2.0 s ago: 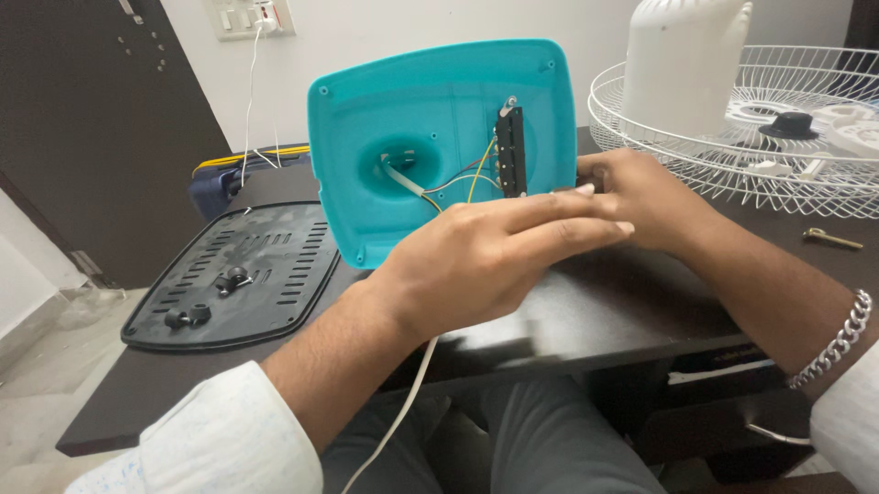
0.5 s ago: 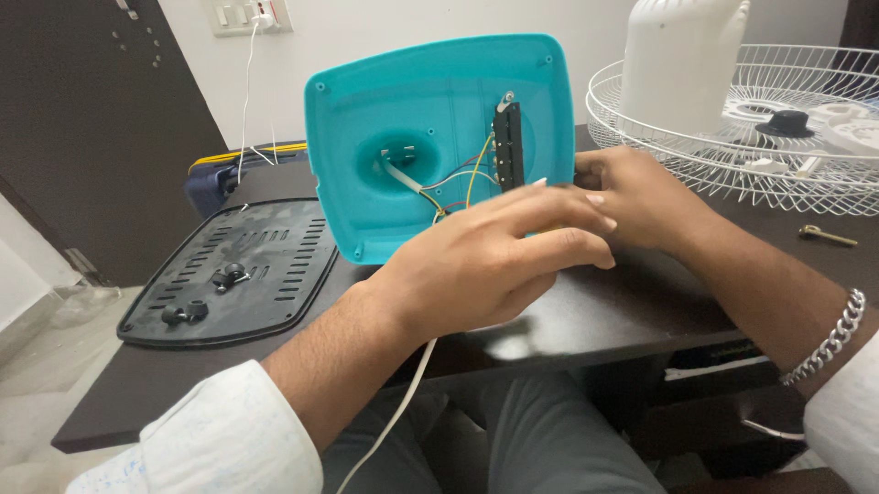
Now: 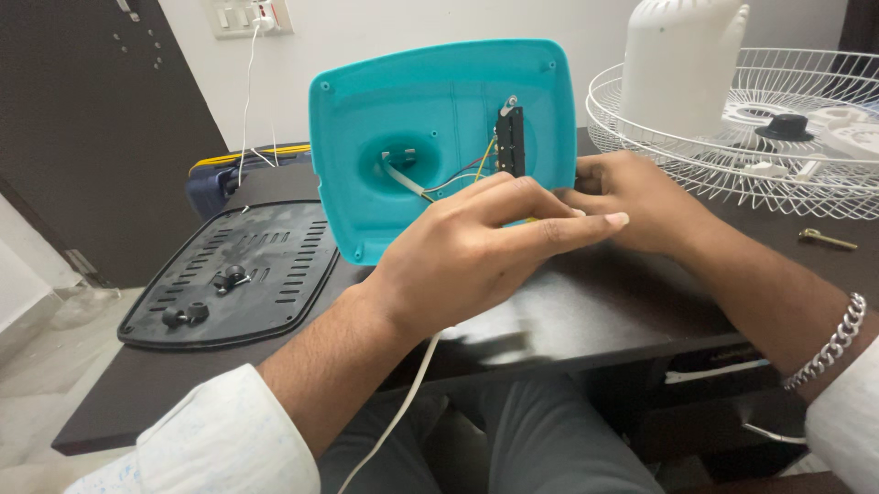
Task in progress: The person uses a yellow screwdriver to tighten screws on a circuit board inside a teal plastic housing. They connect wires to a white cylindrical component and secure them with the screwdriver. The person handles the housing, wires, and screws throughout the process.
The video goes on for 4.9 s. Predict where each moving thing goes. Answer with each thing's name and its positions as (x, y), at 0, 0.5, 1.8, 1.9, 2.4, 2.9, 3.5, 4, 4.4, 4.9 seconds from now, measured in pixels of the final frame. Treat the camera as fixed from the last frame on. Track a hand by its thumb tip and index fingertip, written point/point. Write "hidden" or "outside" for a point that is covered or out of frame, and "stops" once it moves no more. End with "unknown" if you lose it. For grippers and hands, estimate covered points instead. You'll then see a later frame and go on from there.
yellow screwdriver: (533, 220) (560, 170) (536, 153) (540, 153) (484, 112) (392, 159) (520, 145) (592, 141) (629, 155) (539, 198)
small metal screw: (244, 209) (244, 209) (244, 209) (244, 209) (244, 209) (244, 209) (247, 212) (237, 208) (227, 204) (211, 198)
left hand: (571, 241)/(616, 217) (568, 170)/(549, 133) (321, 124)/(336, 60) (329, 122)/(326, 57) (191, 196)/(193, 189) (149, 274)/(152, 265) (242, 218)/(242, 198) (256, 217)/(255, 214) (254, 226)/(245, 233) (216, 173)/(216, 185)
right hand: (549, 201)/(553, 194) (558, 231)/(556, 205) (501, 219)/(543, 190) (498, 226)/(549, 193) (467, 129)/(459, 129) (381, 185)/(382, 184) (479, 141)/(494, 184) (550, 135)/(560, 178) (599, 141)/(578, 153) (494, 211)/(483, 208)

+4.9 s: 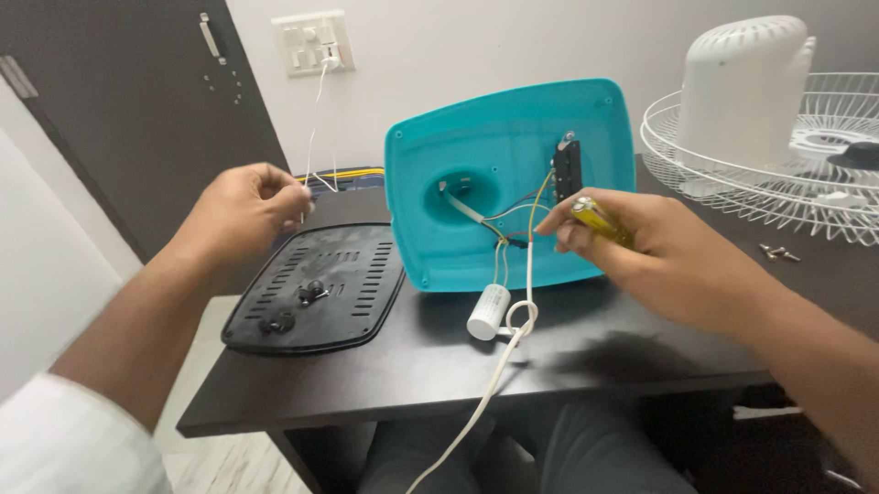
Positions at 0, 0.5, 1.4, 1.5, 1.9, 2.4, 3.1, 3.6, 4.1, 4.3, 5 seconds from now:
yellow screwdriver: (599, 224) (568, 230) (706, 228) (708, 228) (689, 231) (683, 212) (654, 272) (658, 271) (656, 267) (654, 262) (646, 253)
left hand: (307, 196)/(304, 205) (473, 259)/(472, 229) (439, 318)/(435, 301) (438, 319)/(436, 300) (431, 314)/(436, 301) (356, 302)/(345, 286) (559, 248)/(555, 118) (560, 251)/(586, 130) (559, 240)/(590, 135) (562, 247)/(593, 137) (605, 179)/(605, 77)
right hand: (557, 235)/(544, 231) (519, 231)/(500, 239) (675, 203)/(652, 206) (678, 201)/(653, 206) (652, 210)/(631, 215) (682, 170)/(654, 209) (634, 277)/(618, 266) (637, 268)/(624, 262) (634, 264)/(622, 256) (635, 258)/(622, 250) (653, 234)/(605, 243)

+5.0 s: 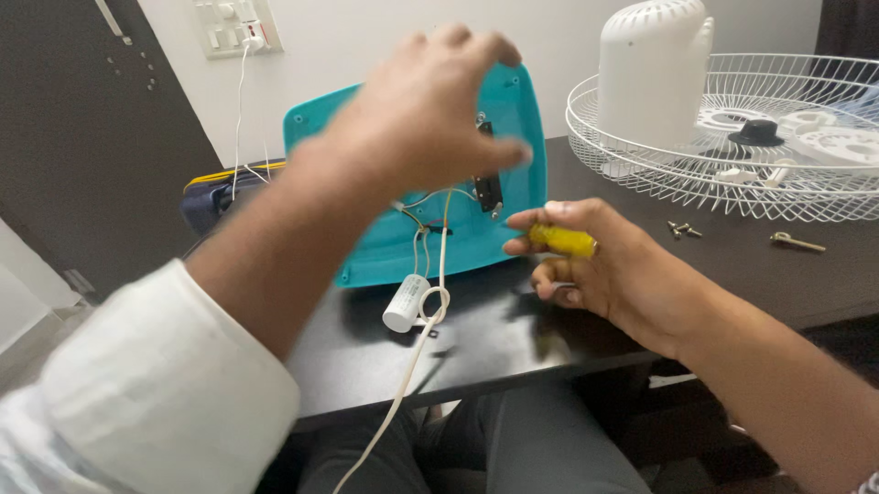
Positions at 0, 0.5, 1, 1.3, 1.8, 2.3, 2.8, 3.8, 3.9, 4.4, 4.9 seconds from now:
yellow screwdriver: (552, 237) (548, 263) (547, 262) (546, 266) (548, 264) (553, 256) (546, 239) (556, 254) (554, 248) (551, 241) (552, 250)
left hand: (509, 163)/(500, 56) (443, 53)/(395, 86) (446, 60)/(391, 105) (447, 62)/(394, 101) (450, 62)/(391, 97) (445, 60)/(405, 68) (438, 56)/(416, 62) (446, 57)/(397, 83) stops
right hand: (554, 218)/(516, 229) (540, 236)/(516, 234) (535, 235)/(516, 230) (531, 244)/(518, 232) (533, 243)/(520, 231) (550, 235)/(513, 248) (529, 230)/(518, 247) (520, 255)/(526, 223) (524, 250)/(527, 219) (528, 216)/(528, 229) (530, 255)/(529, 225)

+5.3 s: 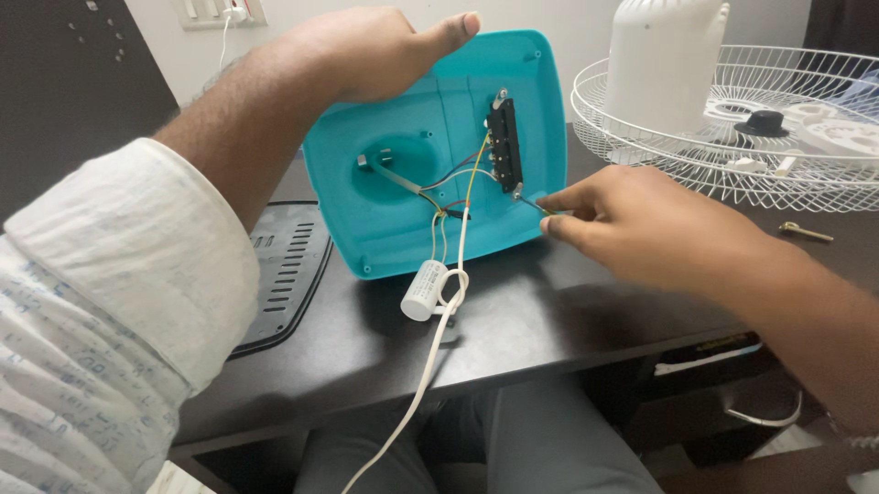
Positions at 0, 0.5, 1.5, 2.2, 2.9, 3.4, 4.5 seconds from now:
yellow screwdriver: (571, 228) (575, 221) (574, 232) (572, 225) (573, 220) (567, 207) (568, 216)
right hand: (549, 233)/(552, 204) (543, 224)/(550, 216) (558, 209)/(560, 225) (555, 211)/(536, 197) (563, 222)/(537, 193) (562, 215)/(574, 206) (557, 208)/(550, 236)

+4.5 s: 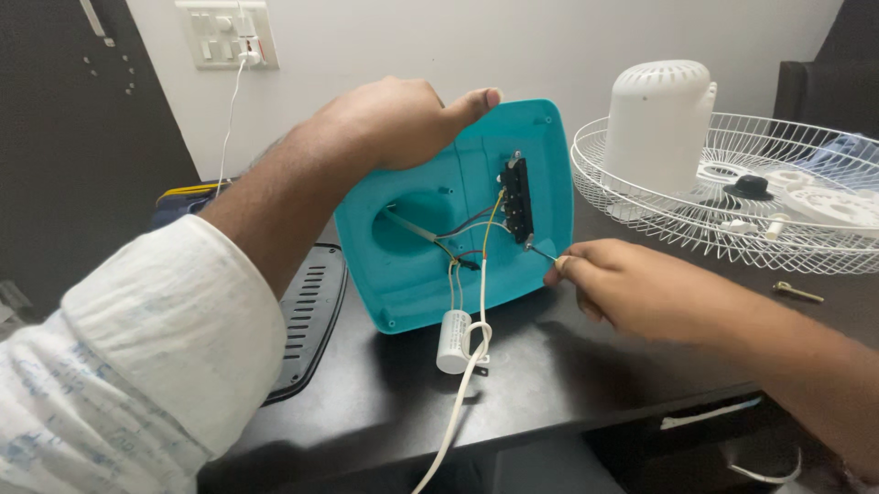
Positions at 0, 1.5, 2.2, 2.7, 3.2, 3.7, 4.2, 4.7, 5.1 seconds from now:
yellow screwdriver: (575, 270) (586, 280) (590, 281) (604, 272) (602, 275) (591, 273) (593, 271) (576, 273) (602, 280)
right hand: (566, 263)/(557, 288) (584, 282)/(571, 283) (590, 282)/(584, 275) (582, 283)/(574, 252) (591, 295)/(581, 269) (583, 283)/(578, 263) (589, 288)/(602, 277) (568, 285)/(566, 262) (588, 293)/(570, 257)

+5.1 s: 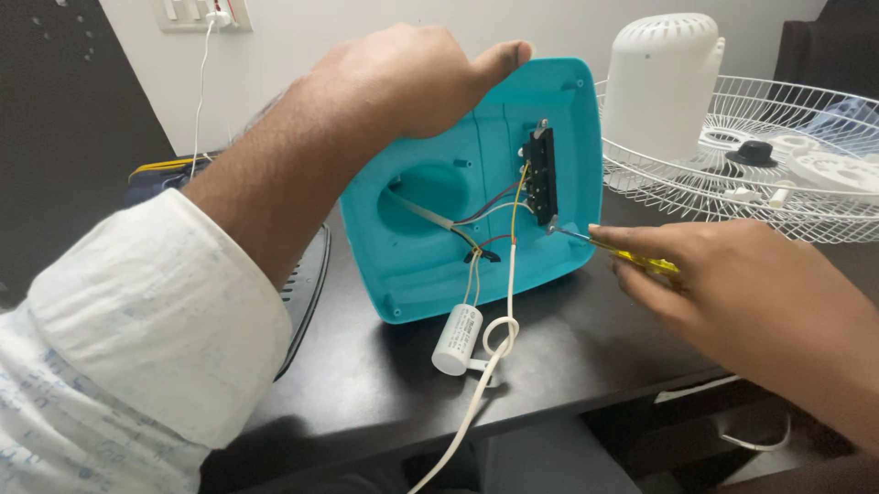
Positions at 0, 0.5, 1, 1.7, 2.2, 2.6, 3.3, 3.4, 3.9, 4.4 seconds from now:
teal plastic fan base housing: (471, 189) (471, 186) (470, 188) (465, 182) stops
yellow screwdriver: (622, 254) (622, 252) (616, 257) (603, 237) (603, 225) (599, 222) (599, 229) (600, 228) (602, 235) (594, 224)
left hand: (518, 46)/(444, 90) (516, 43)/(440, 90) (517, 47)/(437, 96) (511, 42)/(442, 83) (509, 35)/(444, 71) (507, 37)/(442, 76) (507, 37)/(439, 73) (506, 35)/(437, 74) (504, 39)/(438, 78) (505, 38)/(430, 88)
right hand: (606, 269)/(586, 228) (619, 269)/(607, 250) (613, 274)/(599, 248) (598, 248)/(617, 247) (606, 250)/(612, 216) (612, 228)/(610, 237) (586, 235)/(591, 224) (594, 224)/(579, 251) (582, 252)/(573, 240) (588, 219)/(573, 247)

